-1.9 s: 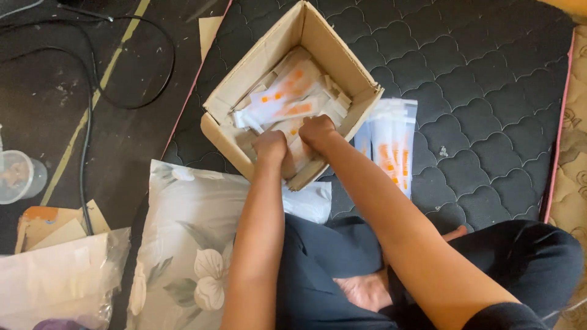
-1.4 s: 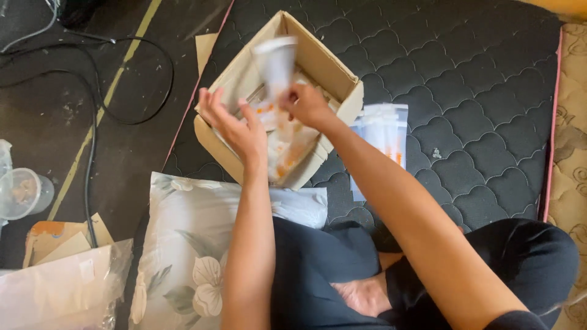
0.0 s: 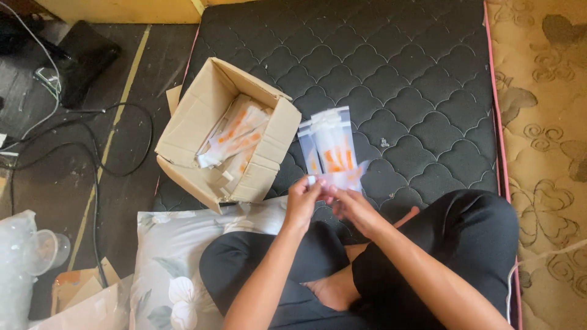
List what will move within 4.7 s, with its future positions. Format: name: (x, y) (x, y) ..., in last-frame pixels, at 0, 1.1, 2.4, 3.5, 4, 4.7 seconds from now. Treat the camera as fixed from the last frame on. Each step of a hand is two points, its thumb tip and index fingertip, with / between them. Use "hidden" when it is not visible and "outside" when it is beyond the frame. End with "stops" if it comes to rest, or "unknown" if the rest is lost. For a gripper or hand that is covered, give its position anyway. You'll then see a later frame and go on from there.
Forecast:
translucent plastic sleeve with orange print: (340, 180) (332, 164) (332, 163) (347, 182) (330, 186) (316, 190)
left hand: (324, 180)/(326, 178) (294, 167)/(296, 168) (294, 168)/(296, 168) (336, 196)/(337, 182) (318, 166)/(320, 164) (305, 151)/(304, 150)
right hand: (331, 186)/(327, 197) (374, 159)/(375, 158) (376, 157)/(377, 156) (362, 166)/(363, 162) (330, 191)/(333, 183) (314, 223)/(314, 219)

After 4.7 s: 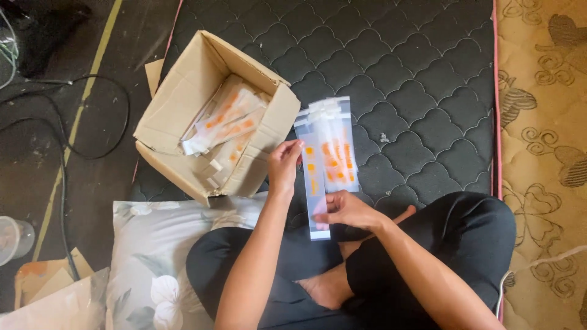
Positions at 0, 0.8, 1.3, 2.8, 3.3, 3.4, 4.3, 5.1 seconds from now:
translucent plastic sleeve with orange print: (314, 186) (315, 187) (315, 186) (356, 154) (344, 152) stops
left hand: (303, 142)/(301, 142) (302, 144)/(302, 142) (302, 143)/(301, 142) (306, 153)/(306, 150) (294, 152)/(295, 149) stops
right hand: (312, 222)/(311, 216) (315, 222)/(311, 215) (315, 221)/(312, 215) (370, 155)/(367, 154) (380, 150)/(381, 151) stops

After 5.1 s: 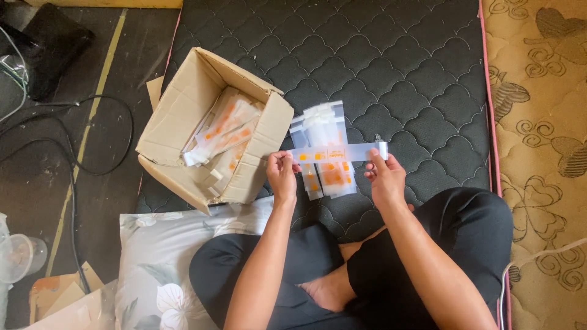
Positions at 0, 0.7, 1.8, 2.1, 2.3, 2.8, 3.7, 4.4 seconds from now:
translucent plastic sleeve with orange print: (338, 154) (341, 186) (309, 183) (309, 184) (309, 184) (310, 183) (329, 175) (309, 188)
left hand: (289, 156)/(289, 153) (335, 169)/(333, 169) (293, 150)/(295, 150) (293, 149)/(295, 150) (293, 150)/(295, 151) (292, 150)/(294, 151) (324, 165)/(324, 162) (297, 151)/(297, 151)
right hand: (372, 150)/(373, 153) (341, 170)/(344, 167) (314, 230)/(315, 229) (315, 230)/(315, 229) (315, 230)/(315, 229) (317, 229)/(315, 226) (363, 158)/(328, 168) (319, 202)/(314, 223)

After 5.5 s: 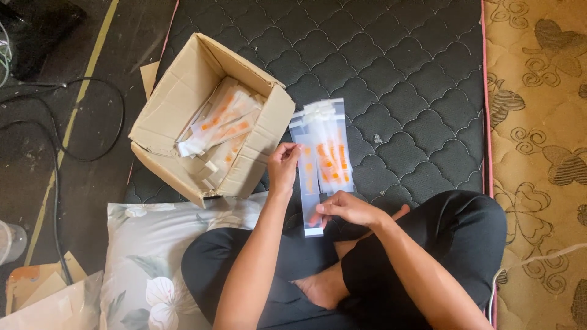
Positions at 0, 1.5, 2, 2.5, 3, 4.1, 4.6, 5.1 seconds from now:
translucent plastic sleeve with orange print: (309, 183) (362, 161) (336, 152) (336, 152) (336, 152) (365, 170) (338, 199) (309, 184)
left hand: (301, 147)/(300, 147) (323, 162)/(325, 163) (292, 156)/(293, 158) (288, 155)/(290, 152) (286, 155)/(289, 152) (328, 186)/(329, 183) (325, 165)/(325, 165) (292, 143)/(293, 145)
right hand: (315, 208)/(310, 225) (350, 159)/(348, 164) (367, 151)/(368, 152) (368, 151)/(369, 151) (368, 151)/(369, 151) (382, 149)/(382, 147) (331, 174)/(331, 172) (308, 213)/(306, 216)

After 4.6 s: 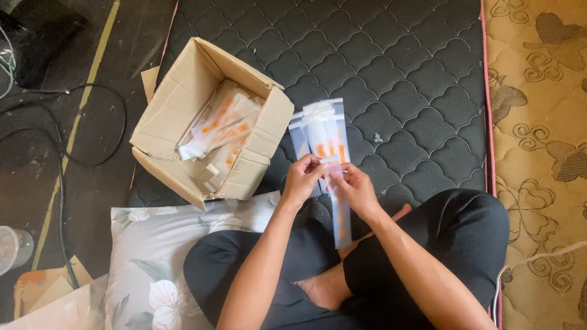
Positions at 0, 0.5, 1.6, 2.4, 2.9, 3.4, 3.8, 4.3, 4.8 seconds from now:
translucent plastic sleeve with orange print: (338, 200) (309, 186) (307, 185) (307, 185) (328, 147) (364, 162) (326, 158) stops
left hand: (325, 166)/(324, 166) (291, 145)/(292, 147) (291, 145)/(291, 146) (290, 145)/(290, 146) (287, 143)/(284, 142) (323, 167)/(320, 164) (286, 168)/(284, 166) (280, 163)/(281, 164) (279, 162)/(280, 161)
right hand: (330, 175)/(331, 173) (308, 215)/(306, 217) (308, 223)/(308, 225) (308, 222)/(306, 225) (360, 155)/(357, 156) (344, 164)/(345, 165) (360, 152)/(360, 150) stops

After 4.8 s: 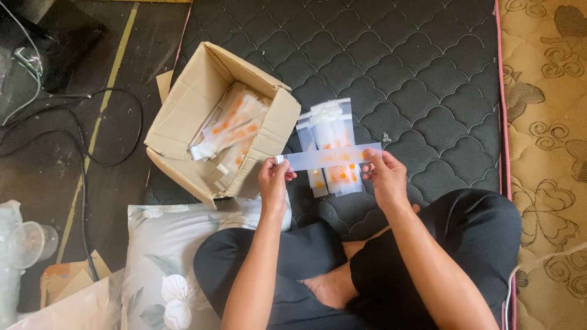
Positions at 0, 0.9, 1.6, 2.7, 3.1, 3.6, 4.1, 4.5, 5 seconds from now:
translucent plastic sleeve with orange print: (329, 157) (347, 177) (344, 210) (323, 170) (317, 171) (310, 169) (313, 172) (335, 182) (335, 176)
left hand: (287, 162)/(287, 161) (309, 207)/(307, 201) (334, 153)/(336, 157) (305, 120)/(310, 125) (303, 133)/(306, 143) (298, 129)/(303, 131) (298, 131)/(303, 134) (319, 153)/(320, 158) (325, 159)/(332, 152)
right hand: (370, 152)/(367, 151) (378, 155)/(378, 153) (338, 181)/(346, 160) (333, 204)/(327, 211) (326, 213)/(329, 223) (319, 210)/(312, 217) (323, 213)/(317, 221) (347, 210)/(341, 209) (338, 162)/(330, 156)

